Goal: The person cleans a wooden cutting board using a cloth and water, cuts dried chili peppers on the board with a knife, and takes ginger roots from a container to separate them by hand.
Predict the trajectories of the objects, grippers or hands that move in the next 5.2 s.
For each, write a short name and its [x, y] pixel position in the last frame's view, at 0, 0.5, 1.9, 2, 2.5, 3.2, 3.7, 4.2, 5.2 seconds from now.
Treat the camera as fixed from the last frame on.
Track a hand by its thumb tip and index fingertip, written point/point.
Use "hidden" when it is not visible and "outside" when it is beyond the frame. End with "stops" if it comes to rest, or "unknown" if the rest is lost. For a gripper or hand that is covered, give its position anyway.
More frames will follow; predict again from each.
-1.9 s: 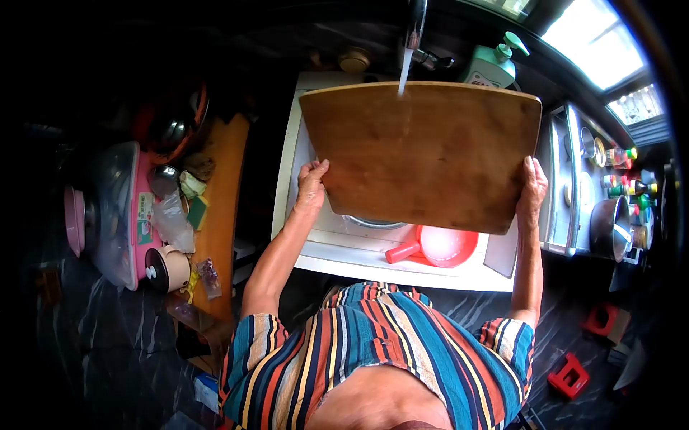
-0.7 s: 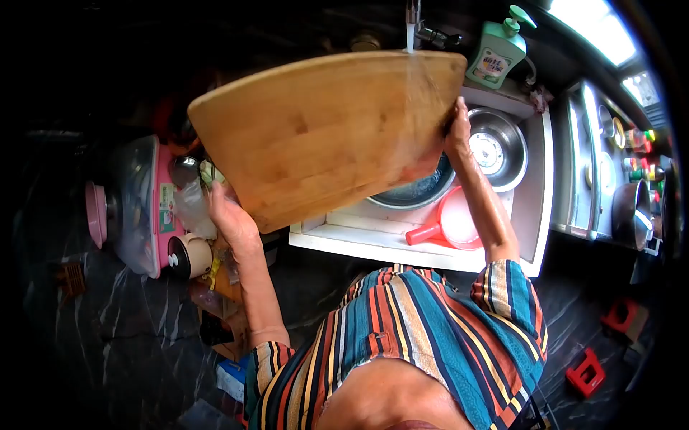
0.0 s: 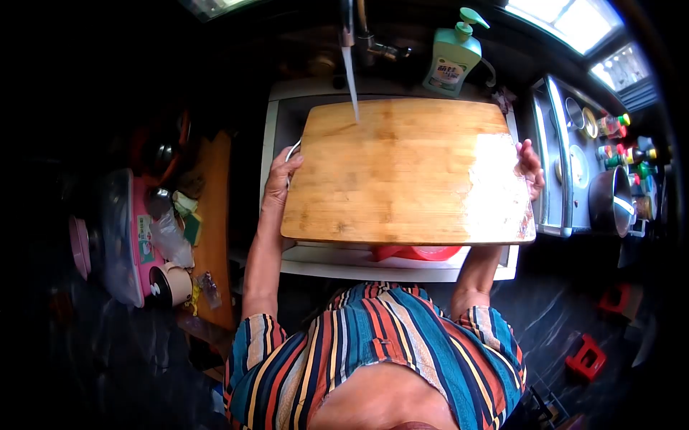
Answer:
wooden cutting board: [407, 169] [416, 151] [402, 168] [405, 160] [380, 183] [280, 220] [229, 209] [302, 236] [467, 286]
metal faucet handle: [392, 52] [392, 52] [392, 52] [392, 52] [392, 52] [392, 52] [388, 52] [402, 79] [402, 79]
left hand: [294, 153]/[301, 142] [320, 136]/[318, 126] [296, 171]/[294, 166] [294, 160]/[291, 156] [234, 171]/[246, 171] [142, 262]/[146, 247] [137, 265]/[131, 261] [221, 280]/[213, 283] [462, 417]/[441, 418]
right hand: [536, 172]/[527, 163] [513, 169]/[513, 156] [505, 182]/[507, 167] [509, 180]/[511, 165] [517, 159]/[501, 154] [402, 160]/[383, 154] [375, 66]/[407, 48] [372, 179]/[375, 176] [500, 211]/[484, 212]

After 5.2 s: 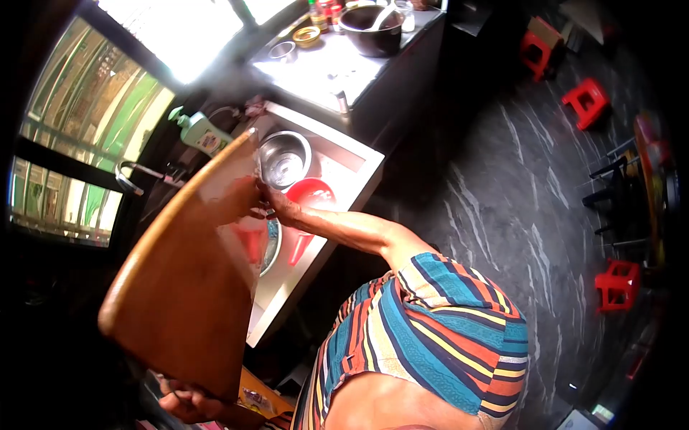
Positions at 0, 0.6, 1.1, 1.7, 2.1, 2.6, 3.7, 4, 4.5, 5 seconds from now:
wooden cutting board: [194, 274] [440, 83] [514, 57] [467, 6] outside outside stops
left hand: [193, 396]/[186, 395] [415, 69]/[416, 67] [483, 16]/[475, 19] outside outside outside outside [550, 5]/[551, 5] [530, 65]/[531, 65] [544, 132]/[544, 132]
right hand: [259, 179]/[252, 193] [497, 47]/[494, 54] [555, 56]/[556, 62] outside outside outside [578, 19]/[574, 16] [586, 40]/[580, 33] [571, 85]/[564, 76] [579, 136]/[575, 130]

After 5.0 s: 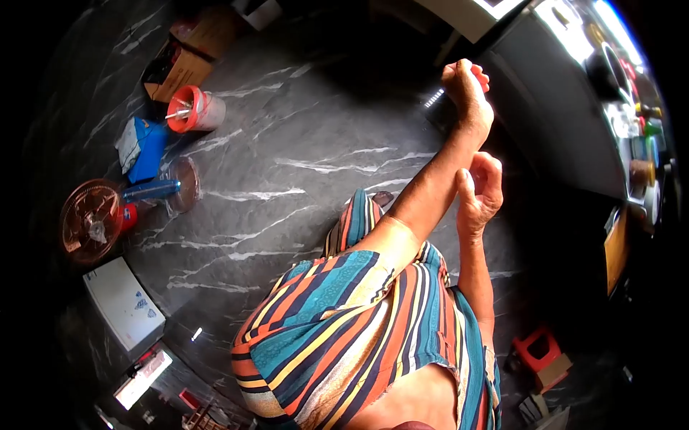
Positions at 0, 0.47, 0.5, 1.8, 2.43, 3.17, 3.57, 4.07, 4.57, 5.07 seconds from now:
left hand: [466, 64]/[467, 66] [417, 51]/[422, 52] [415, 50]/[419, 52] [507, 264]/[508, 254] [514, 241]/[521, 222] [433, 187]/[425, 170] [484, 161]/[480, 160] [587, 47]/[584, 44] [582, 29]/[579, 26] [589, 38]/[589, 38]
right hand: [460, 168]/[473, 156] [427, 148]/[438, 133] [424, 151]/[432, 138] [538, 199]/[537, 199] [536, 191]/[532, 191] [508, 288]/[504, 281] [522, 258]/[521, 261] [599, 85]/[598, 86] [589, 43]/[591, 45] [585, 28]/[588, 25]

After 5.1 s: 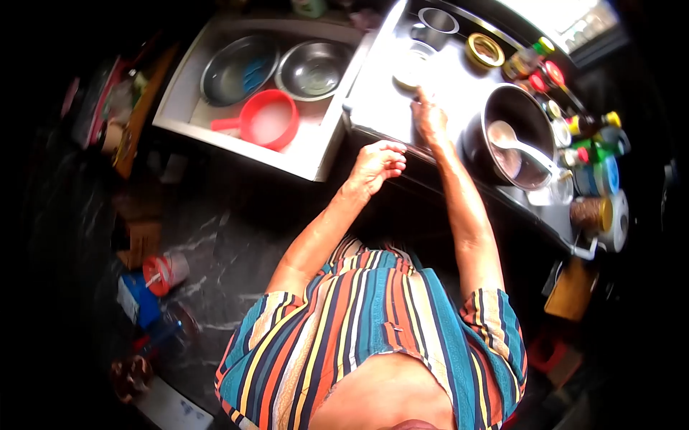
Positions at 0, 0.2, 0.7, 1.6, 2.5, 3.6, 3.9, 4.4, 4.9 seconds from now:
bunch of dried red chili peppers: [420, 98] [423, 100] [409, 159] [528, 301] [571, 279] [563, 278] stops
kitchen knife with dark handle: hidden hidden hidden hidden hidden [604, 288] [586, 290] stops
left hand: [398, 153]/[400, 150] [395, 147]/[398, 151] [409, 154]/[414, 159] [539, 303]/[539, 304] [580, 286]/[578, 283] stops
right hand: [410, 104]/[417, 88] [423, 106]/[423, 93] [411, 178]/[414, 165] [543, 328]/[545, 327] [591, 311]/[596, 310] [596, 304]/[598, 303] [583, 303]/[586, 300] stops

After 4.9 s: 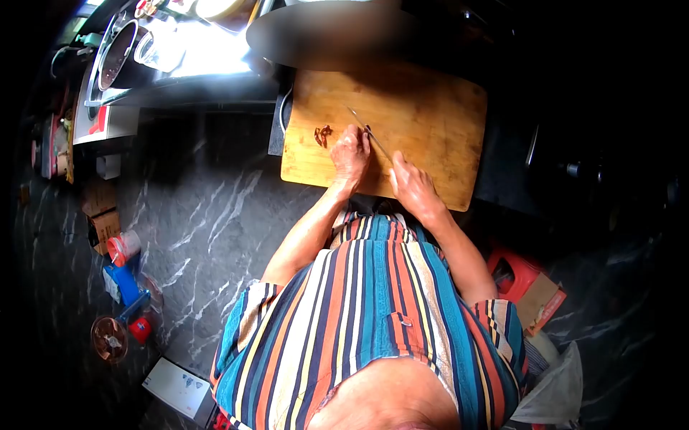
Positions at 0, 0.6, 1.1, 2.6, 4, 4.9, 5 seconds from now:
kitchen knife with dark handle: [374, 139] [375, 168] [396, 163] [377, 151] [383, 141] [396, 158] [387, 160]
left hand: [364, 136]/[357, 137] [314, 142]/[311, 141] [335, 128]/[333, 125] [370, 148]/[364, 152] [374, 140]/[366, 142] [370, 144]/[370, 142] [352, 145]/[352, 141]
right hand: [387, 167]/[394, 159] [393, 196]/[401, 193] [407, 196]/[414, 188] [390, 185]/[396, 177] [394, 177]/[400, 169] [408, 196]/[414, 189] [401, 197]/[406, 191]

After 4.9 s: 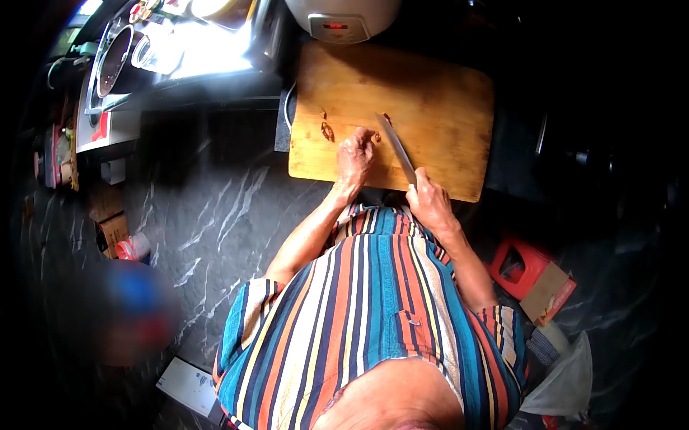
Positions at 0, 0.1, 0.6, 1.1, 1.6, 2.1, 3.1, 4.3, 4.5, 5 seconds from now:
bunch of dried red chili peppers: [328, 131] [327, 130] [350, 132] [376, 133] [379, 126] [387, 125] [385, 127] [385, 127] [385, 127] [376, 131]
kitchen knife with dark handle: [398, 150] [389, 152] [399, 146] [385, 136] [376, 137] [381, 135] [356, 132] [410, 135] [411, 137] [400, 138]
left hand: [371, 137]/[370, 134] [352, 138]/[351, 135] [351, 136]/[345, 139] [370, 135]/[367, 136] [369, 138]/[366, 135] [367, 140]/[365, 139] [346, 132]/[344, 135] [325, 106]/[319, 105] [323, 103]/[320, 99] [375, 139]/[375, 135]
right hand: [411, 190]/[417, 182] [405, 190]/[410, 184] [411, 181]/[418, 175] [397, 175]/[404, 169] [394, 171]/[400, 164] [397, 169]/[403, 162] [372, 166]/[379, 160] [415, 172]/[425, 163] [416, 174]/[426, 166] [409, 172]/[418, 167]

